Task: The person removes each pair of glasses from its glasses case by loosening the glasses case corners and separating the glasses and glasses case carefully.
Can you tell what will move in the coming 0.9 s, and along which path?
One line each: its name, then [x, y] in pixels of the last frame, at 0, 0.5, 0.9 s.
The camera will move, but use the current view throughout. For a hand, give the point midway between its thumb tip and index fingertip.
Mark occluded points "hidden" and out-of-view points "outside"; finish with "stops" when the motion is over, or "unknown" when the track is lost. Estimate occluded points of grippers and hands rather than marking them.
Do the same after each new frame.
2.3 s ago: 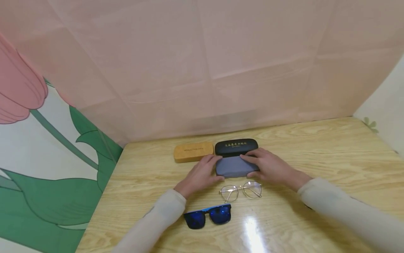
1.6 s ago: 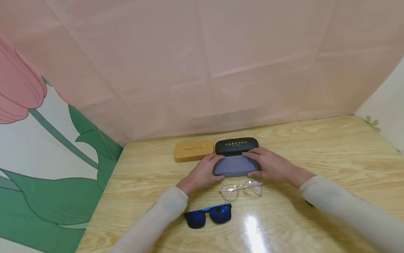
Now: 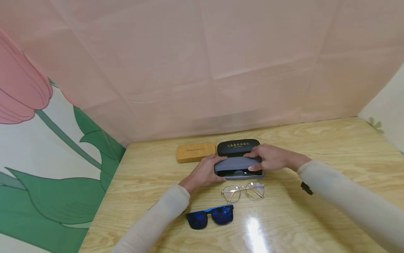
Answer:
right hand: [253, 163] [255, 157] [254, 154]

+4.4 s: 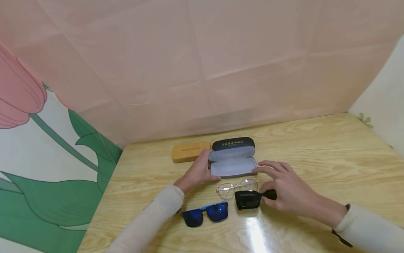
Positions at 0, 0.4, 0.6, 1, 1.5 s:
black rectangular sunglasses: [263, 198] [266, 204] stops
right hand: [268, 198] [272, 205] [273, 207] [270, 203] [267, 160]

